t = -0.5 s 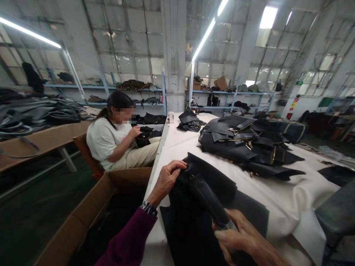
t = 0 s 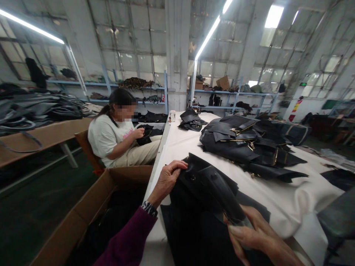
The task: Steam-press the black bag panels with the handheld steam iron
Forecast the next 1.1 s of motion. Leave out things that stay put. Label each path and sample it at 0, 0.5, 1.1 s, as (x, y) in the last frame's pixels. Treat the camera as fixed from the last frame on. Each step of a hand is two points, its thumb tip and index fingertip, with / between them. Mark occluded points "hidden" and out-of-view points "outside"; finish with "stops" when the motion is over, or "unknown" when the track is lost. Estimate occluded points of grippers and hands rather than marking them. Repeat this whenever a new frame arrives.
black handheld steam iron: (226, 198) (232, 201) (260, 227)
stack of black bag panels: (203, 216) (204, 220) (213, 220)
left hand: (181, 168)/(188, 170) (180, 168)/(187, 169) (185, 163)/(192, 164)
right hand: (231, 226)/(228, 228) (230, 222)/(230, 225) (276, 260)/(262, 251)

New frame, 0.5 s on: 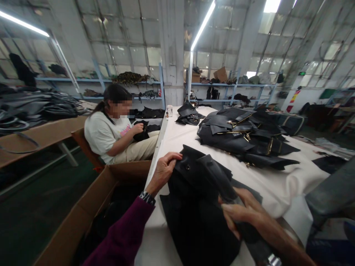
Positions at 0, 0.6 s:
black handheld steam iron: (223, 186) (249, 208)
stack of black bag panels: (200, 205) (208, 206)
left hand: (176, 160)/(182, 161) (181, 155)/(188, 156)
right hand: (221, 204)/(222, 207) (260, 233)/(250, 228)

